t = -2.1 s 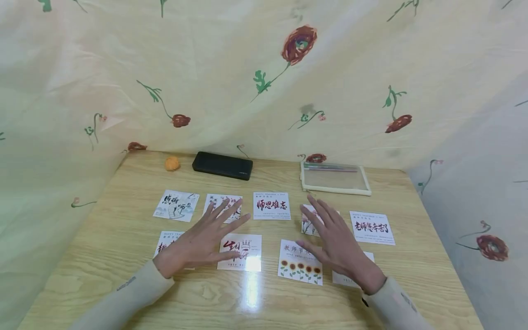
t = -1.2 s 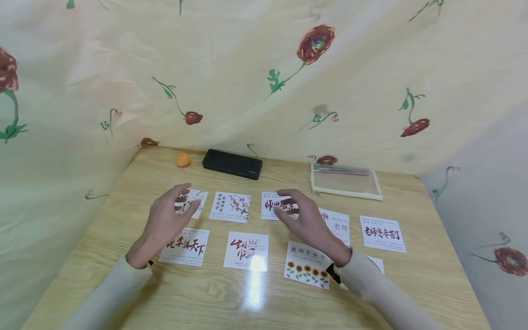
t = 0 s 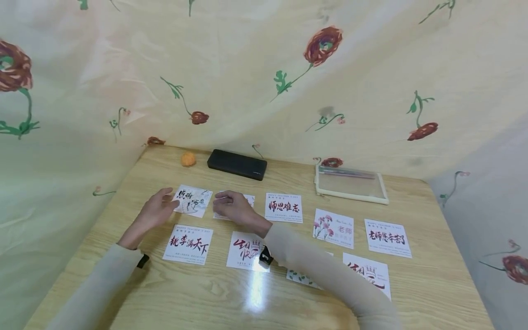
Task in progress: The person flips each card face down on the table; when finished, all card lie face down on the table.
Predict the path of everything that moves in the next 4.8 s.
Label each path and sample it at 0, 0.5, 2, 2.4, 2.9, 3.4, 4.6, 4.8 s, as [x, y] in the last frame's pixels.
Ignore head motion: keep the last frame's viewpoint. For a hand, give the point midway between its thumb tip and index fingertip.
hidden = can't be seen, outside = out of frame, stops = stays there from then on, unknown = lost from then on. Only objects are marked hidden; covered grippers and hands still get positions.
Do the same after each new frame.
white card with black calligraphy: [192, 201] [191, 200] [195, 191] [191, 188] [187, 185] [190, 192] [192, 202] [192, 201]
left hand: [183, 194] [180, 193] [192, 182] [195, 181] [179, 179] [180, 191] [185, 198] [185, 197]
right hand: [222, 201] [221, 195] [208, 191] [203, 193] [211, 191] [216, 192] [218, 197] [222, 194]

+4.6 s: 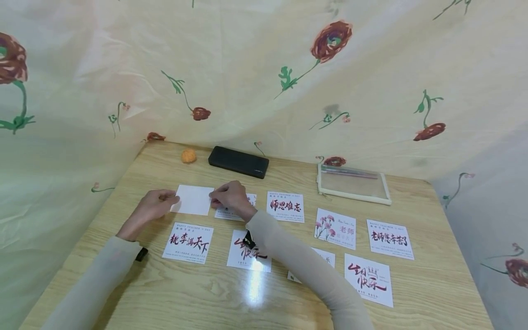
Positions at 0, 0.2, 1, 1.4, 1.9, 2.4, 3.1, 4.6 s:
left hand: [185, 195] [185, 195] [223, 196] [230, 197] [233, 200] [234, 200] [234, 201] [238, 190]
right hand: [218, 195] [222, 192] [260, 190] [266, 195] [268, 198] [269, 199] [268, 197] [255, 196]

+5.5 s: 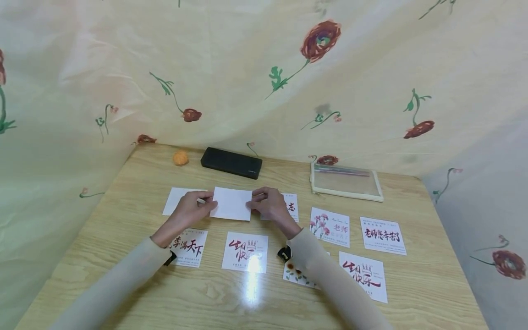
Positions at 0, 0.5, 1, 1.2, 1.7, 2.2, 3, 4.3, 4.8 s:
left hand: [223, 198] [224, 201] [227, 198] [233, 196] [261, 198] [274, 202] [275, 203] [284, 206] [292, 201]
right hand: [258, 199] [257, 199] [259, 199] [265, 198] [285, 197] [303, 201] [307, 206] [308, 201] [296, 203]

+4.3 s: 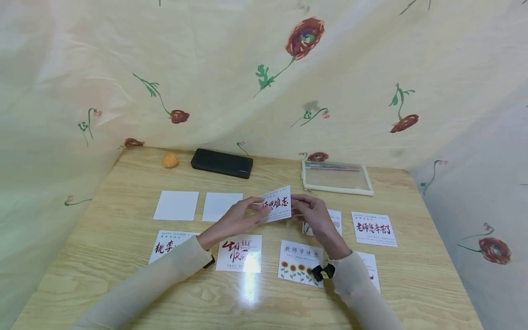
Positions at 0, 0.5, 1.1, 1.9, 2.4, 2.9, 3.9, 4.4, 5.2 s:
left hand: [276, 204] [284, 199] [271, 196] [266, 208] [266, 208] [272, 203] [314, 214] [318, 218] [321, 221]
right hand: [300, 199] [287, 201] [288, 201] [296, 203] [295, 202] [303, 201] [352, 220] [352, 220] [356, 217]

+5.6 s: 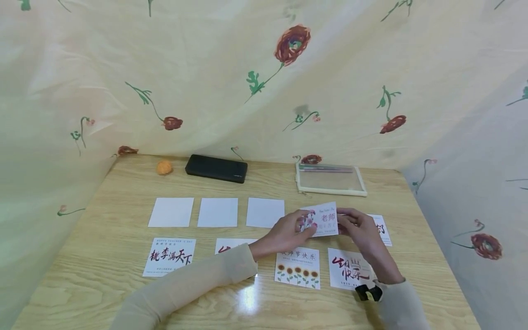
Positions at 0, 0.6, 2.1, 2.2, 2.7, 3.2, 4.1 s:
left hand: [321, 218] [325, 206] [301, 218] [301, 218] [309, 219] [334, 221] [363, 225]
right hand: [345, 213] [327, 213] [334, 215] [335, 215] [337, 214] [358, 215] [397, 223]

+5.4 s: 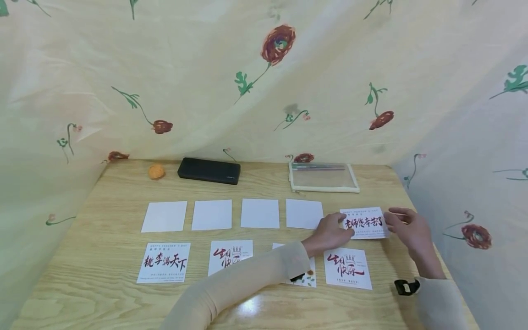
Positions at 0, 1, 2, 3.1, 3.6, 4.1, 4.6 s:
white card with red text 老师您辛苦了: [364, 223] [354, 215] [350, 214] stops
left hand: [359, 223] [363, 210] [341, 219] [347, 217] [284, 218] [234, 216] [190, 220]
right hand: [397, 212] [368, 214] [372, 215] [369, 211] [326, 213] [277, 225] [229, 240]

